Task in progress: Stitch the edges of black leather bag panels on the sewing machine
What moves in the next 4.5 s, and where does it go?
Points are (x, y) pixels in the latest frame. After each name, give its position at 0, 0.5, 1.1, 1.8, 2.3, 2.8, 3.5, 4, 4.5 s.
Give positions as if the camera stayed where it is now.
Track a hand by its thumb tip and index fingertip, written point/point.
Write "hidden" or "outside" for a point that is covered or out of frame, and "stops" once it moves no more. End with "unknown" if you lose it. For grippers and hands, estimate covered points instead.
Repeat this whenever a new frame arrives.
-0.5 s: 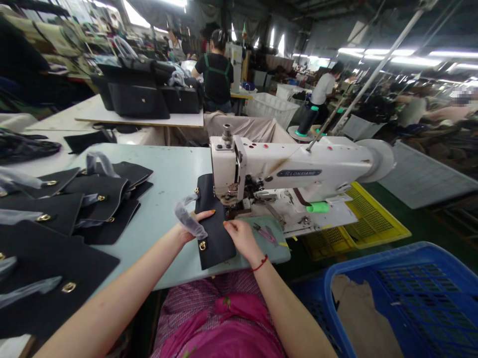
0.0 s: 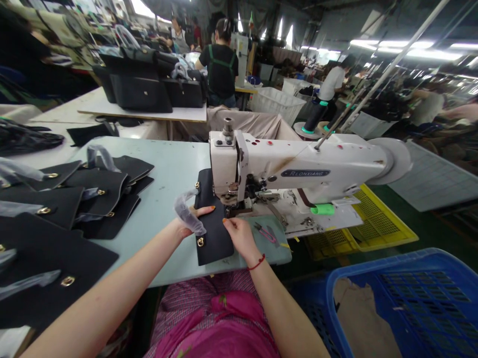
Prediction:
left hand: (215, 209)/(215, 202) (215, 207)/(215, 201) (216, 210)/(214, 203) (221, 216)/(221, 211) (221, 216)/(219, 209) (218, 213)/(214, 207) (219, 199)/(220, 190) (188, 238)/(202, 232) unknown
right hand: (225, 219)/(223, 231) (225, 215)/(224, 229) (228, 215)/(228, 224) (234, 210)/(237, 217) (234, 210)/(238, 217) (234, 210)/(235, 219) (227, 222)/(225, 231) (229, 227)/(225, 235) (228, 237)/(223, 238)

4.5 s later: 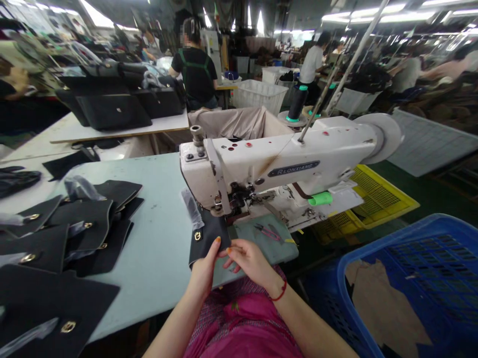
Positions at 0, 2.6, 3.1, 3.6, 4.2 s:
black leather bag panel with wrapped handle: (206, 223) (195, 209) (191, 222) (187, 237) (189, 236)
right hand: (227, 249)/(223, 250) (236, 250)/(237, 260) (237, 251)/(237, 261) (238, 249)/(238, 260) (216, 221)/(213, 231)

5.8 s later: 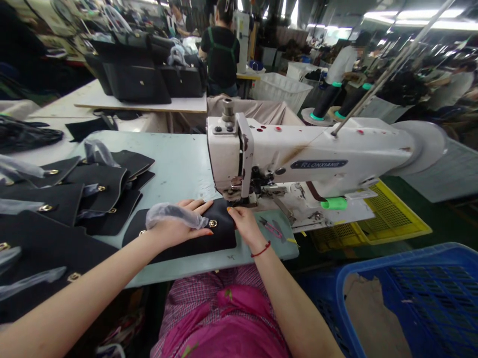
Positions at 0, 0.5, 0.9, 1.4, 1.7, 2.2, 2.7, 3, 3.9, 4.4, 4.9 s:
black leather bag panel with wrapped handle: (181, 231) (182, 233) (182, 228) (179, 227) (177, 227) (179, 213) (176, 213) (173, 215) (172, 215) (189, 250) (179, 250)
left hand: (210, 230)/(211, 202) (214, 230)/(211, 203) (213, 225)/(210, 199) (212, 220)/(209, 198) (211, 210)/(207, 200) (209, 196)/(204, 202) (221, 219)/(224, 229) (226, 205)/(224, 217) (226, 200)/(218, 213) (225, 203)/(231, 217) (218, 203)/(218, 197)
right hand: (228, 208)/(233, 220) (232, 213)/(236, 226) (233, 218)/(238, 231) (234, 227)/(232, 240) (233, 218)/(232, 235) (230, 205)/(225, 220) (229, 205)/(224, 217) (231, 209)/(227, 221) (237, 242)/(235, 249) (238, 241)/(235, 248) (223, 207)/(219, 222)

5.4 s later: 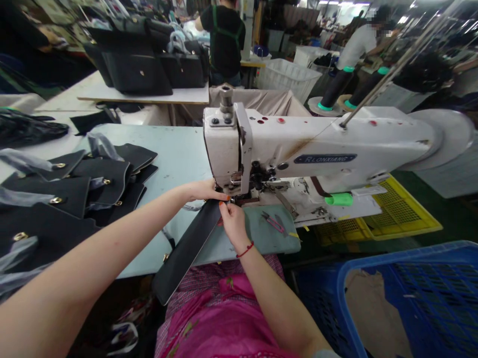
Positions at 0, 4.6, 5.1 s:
black leather bag panel with wrapped handle: (190, 245) (192, 184) (192, 184)
black leather bag panel with wrapped handle: (37, 254) outside outside
left hand: (230, 200)/(233, 193) outside/(14, 254) (55, 302)/(75, 274)

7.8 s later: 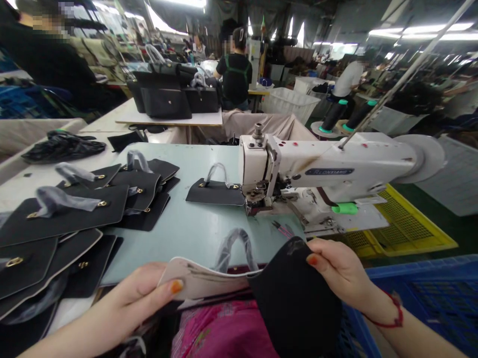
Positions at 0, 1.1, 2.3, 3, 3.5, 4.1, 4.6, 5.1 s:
black leather bag panel with wrapped handle: (250, 293) (230, 277) (219, 266) (218, 268) (206, 248) (215, 248) (220, 216) (227, 194)
right hand: (308, 254)/(304, 268) (253, 252)/(247, 257) (220, 243)/(207, 248) (215, 248)/(208, 255) (245, 237)/(243, 243) (230, 261)/(226, 266) (237, 236)/(235, 246) (247, 209)/(242, 221)

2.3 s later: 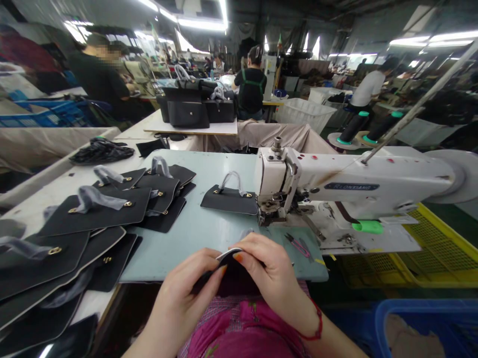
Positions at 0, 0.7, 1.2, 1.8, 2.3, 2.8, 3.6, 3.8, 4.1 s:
black leather bag panel with wrapped handle: (235, 276) (234, 278) (221, 255) (226, 256) (233, 223) (241, 201) stops
left hand: (220, 270)/(223, 280) (222, 269)/(226, 268) (184, 240)/(188, 242) (223, 300)/(221, 291) (240, 241)/(240, 244) (249, 210)/(246, 213) (251, 214)/(249, 217) stops
right hand: (238, 253)/(224, 256) (233, 258)/(226, 264) (259, 248)/(256, 254) (242, 271)/(237, 276) (250, 246)/(247, 256) (261, 219)/(255, 231) stops

